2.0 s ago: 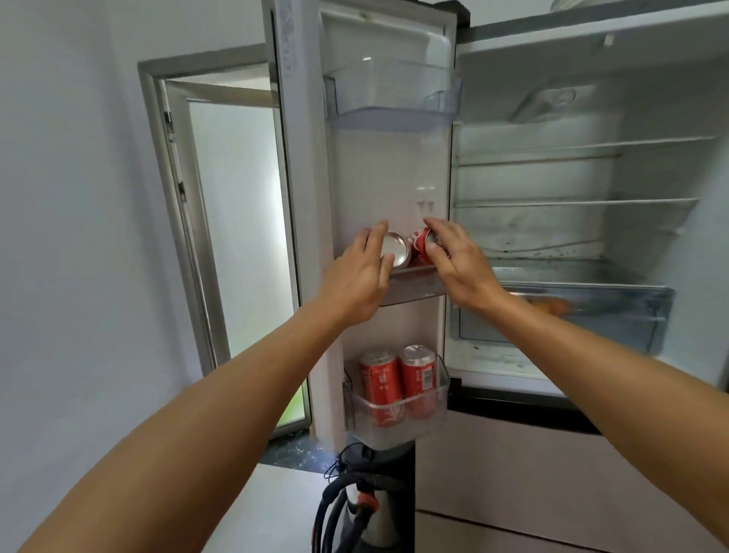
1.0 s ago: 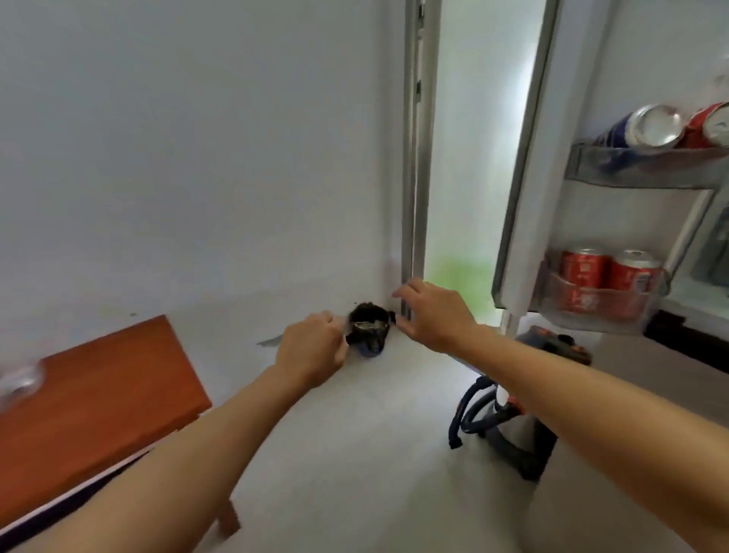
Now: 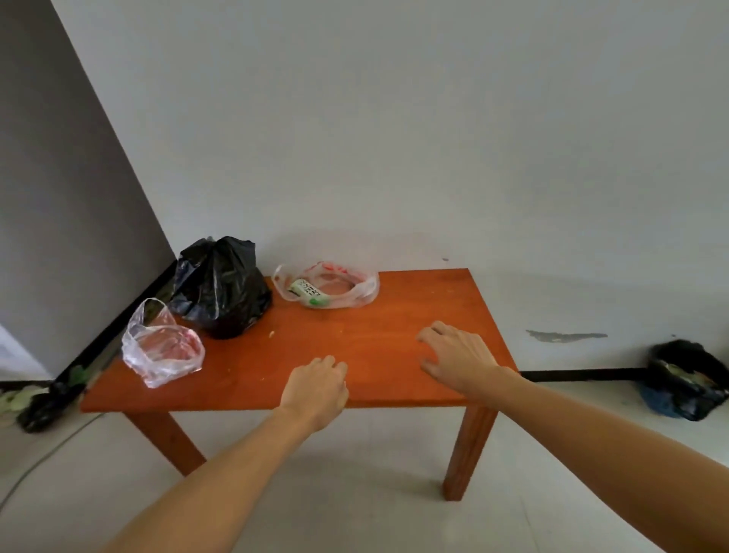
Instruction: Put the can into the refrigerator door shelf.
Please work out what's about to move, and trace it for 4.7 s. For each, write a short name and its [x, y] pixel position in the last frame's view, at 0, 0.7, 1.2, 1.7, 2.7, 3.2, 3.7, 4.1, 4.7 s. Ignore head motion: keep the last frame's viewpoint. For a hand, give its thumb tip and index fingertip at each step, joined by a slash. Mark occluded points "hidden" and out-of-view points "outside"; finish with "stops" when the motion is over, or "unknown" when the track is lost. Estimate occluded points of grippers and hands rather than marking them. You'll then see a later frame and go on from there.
red soda can: hidden [346, 276] [346, 276] [359, 272] [359, 284] [361, 274] [353, 258] [376, 246] [575, 359]
green and white food packet: [308, 293] [308, 293] [308, 293] [308, 293] [321, 289] [331, 269] [322, 231] [344, 219] [525, 299]
clear plastic bag with red print: [328, 285] [328, 285] [328, 285] [341, 286] [332, 293] [335, 271] [326, 278] [326, 278] hidden
left hand: [348, 374]/[344, 375] [319, 286]/[318, 287] [320, 272]/[324, 268] [339, 271]/[353, 259] [321, 299]/[334, 289] [335, 272]/[333, 261] [327, 236]/[314, 222] [343, 227]/[338, 206] [519, 323]/[532, 290]
right hand: [419, 355]/[417, 335] [365, 279]/[363, 273] [342, 288]/[342, 287] [358, 283]/[366, 267] [352, 291]/[368, 285] [355, 279]/[369, 276] [349, 265]/[363, 251] [369, 254]/[385, 236] [562, 377]/[613, 361]

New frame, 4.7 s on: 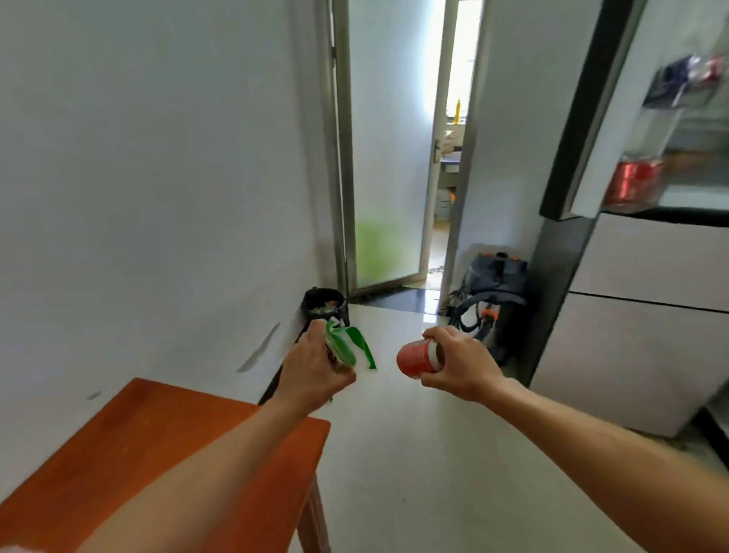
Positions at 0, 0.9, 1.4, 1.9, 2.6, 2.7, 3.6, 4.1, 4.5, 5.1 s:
red soda can: [419, 358] outside outside outside outside outside hidden hidden hidden hidden
green and white food packet: [345, 345] outside outside outside outside outside outside [694, 117] [707, 105] [678, 106]
left hand: [354, 369]/[335, 331] outside/[723, 256] outside outside outside outside outside [706, 107]/[680, 100] [704, 122]/[689, 117] [668, 119]/[661, 112]
right hand: [423, 379]/[429, 336] outside outside outside outside outside outside outside outside outside

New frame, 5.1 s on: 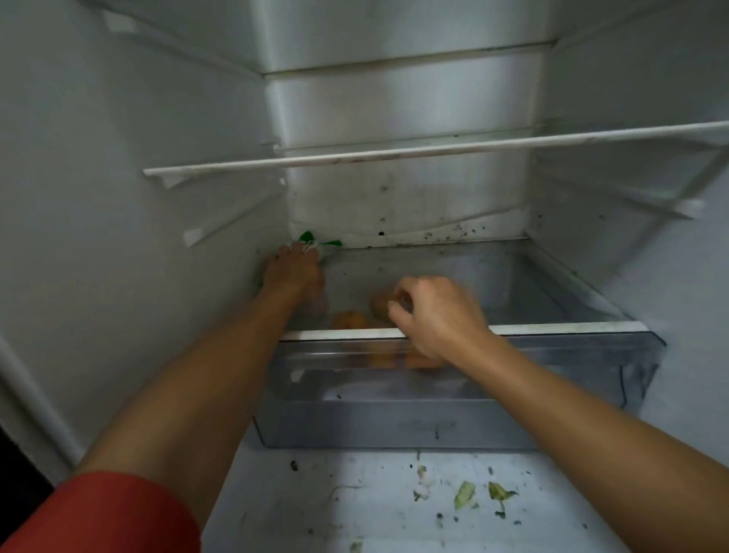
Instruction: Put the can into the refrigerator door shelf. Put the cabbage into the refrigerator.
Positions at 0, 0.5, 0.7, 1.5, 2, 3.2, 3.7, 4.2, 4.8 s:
green and white food packet: [312, 249] [311, 269] [311, 269] hidden hidden hidden hidden hidden hidden
left hand: [315, 268]/[311, 249] [326, 285]/[317, 272] [290, 331]/[281, 327] unknown
right hand: [389, 295]/[398, 292] [400, 295]/[407, 286] [391, 326]/[393, 308] unknown

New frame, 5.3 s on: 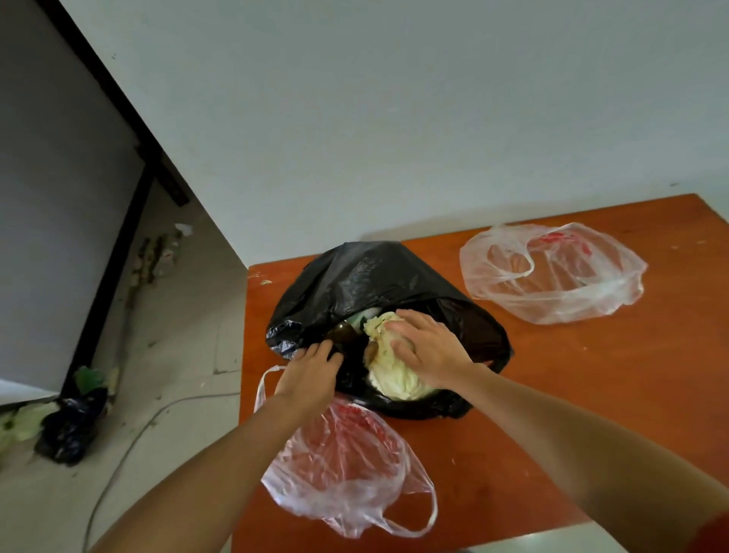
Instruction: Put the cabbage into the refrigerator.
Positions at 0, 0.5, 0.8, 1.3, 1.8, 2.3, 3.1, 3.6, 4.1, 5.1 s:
pale green cabbage: [396, 358] [420, 403] [426, 413] [434, 415] [683, 416] hidden hidden hidden hidden hidden
left hand: [332, 372]/[340, 348] [421, 336]/[412, 343] [421, 354]/[419, 372] [418, 371]/[425, 370] [681, 369]/[679, 319] unknown
right hand: [392, 338]/[386, 323] [436, 409]/[442, 360] [446, 393]/[453, 363] [450, 402]/[458, 371] outside unknown

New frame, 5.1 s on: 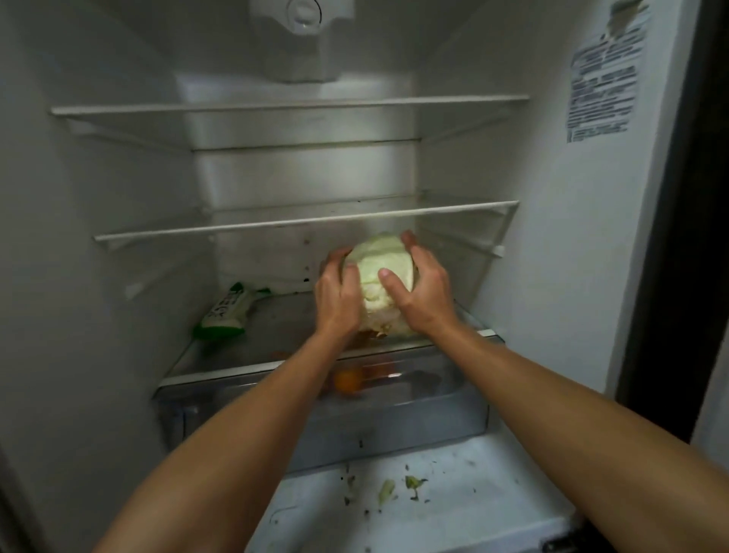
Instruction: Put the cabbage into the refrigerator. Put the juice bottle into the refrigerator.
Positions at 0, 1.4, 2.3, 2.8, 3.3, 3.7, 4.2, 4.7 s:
pale green cabbage: [380, 283] [396, 259] [420, 255] [420, 255] hidden hidden hidden hidden
left hand: [352, 265]/[356, 251] [383, 244]/[384, 232] [317, 337]/[316, 337] outside unknown
right hand: [383, 267]/[402, 240] [387, 255]/[419, 228] [382, 319]/[390, 307] outside unknown

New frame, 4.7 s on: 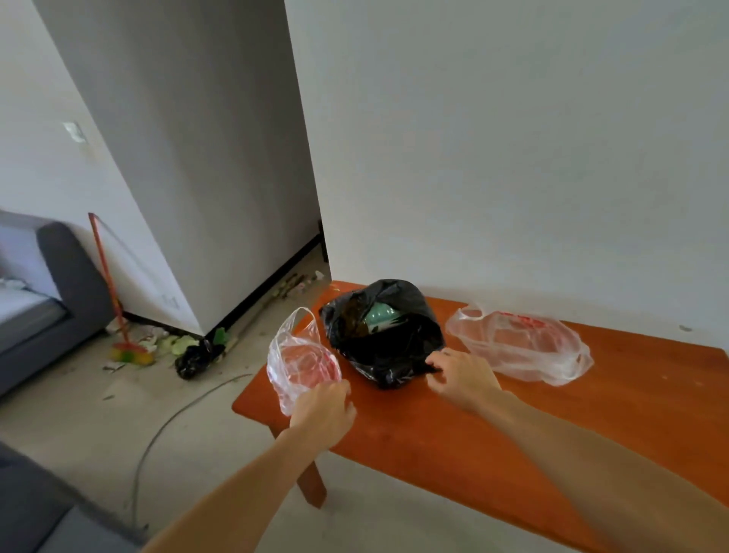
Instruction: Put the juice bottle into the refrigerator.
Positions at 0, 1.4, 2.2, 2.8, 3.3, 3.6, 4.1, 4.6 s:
yellow juice bottle with green label: [376, 316] [349, 316] [374, 272] [369, 288] [364, 295] [361, 286] [396, 291] outside
black plastic bag: [384, 333] [369, 331] [358, 321] [358, 321] [358, 321] [358, 321] [358, 321] hidden
left hand: [348, 394]/[345, 396] [313, 318]/[324, 306] [356, 233]/[364, 240] [353, 248]/[352, 250] [339, 266]/[337, 270] [338, 255]/[334, 259] [367, 246]/[371, 252] [587, 463]/[611, 453]
right hand: [425, 368]/[422, 355] [350, 324]/[345, 299] [355, 278]/[393, 254] [405, 317]/[404, 306] [396, 285]/[403, 303] [391, 277]/[398, 293] [431, 282]/[443, 301] outside

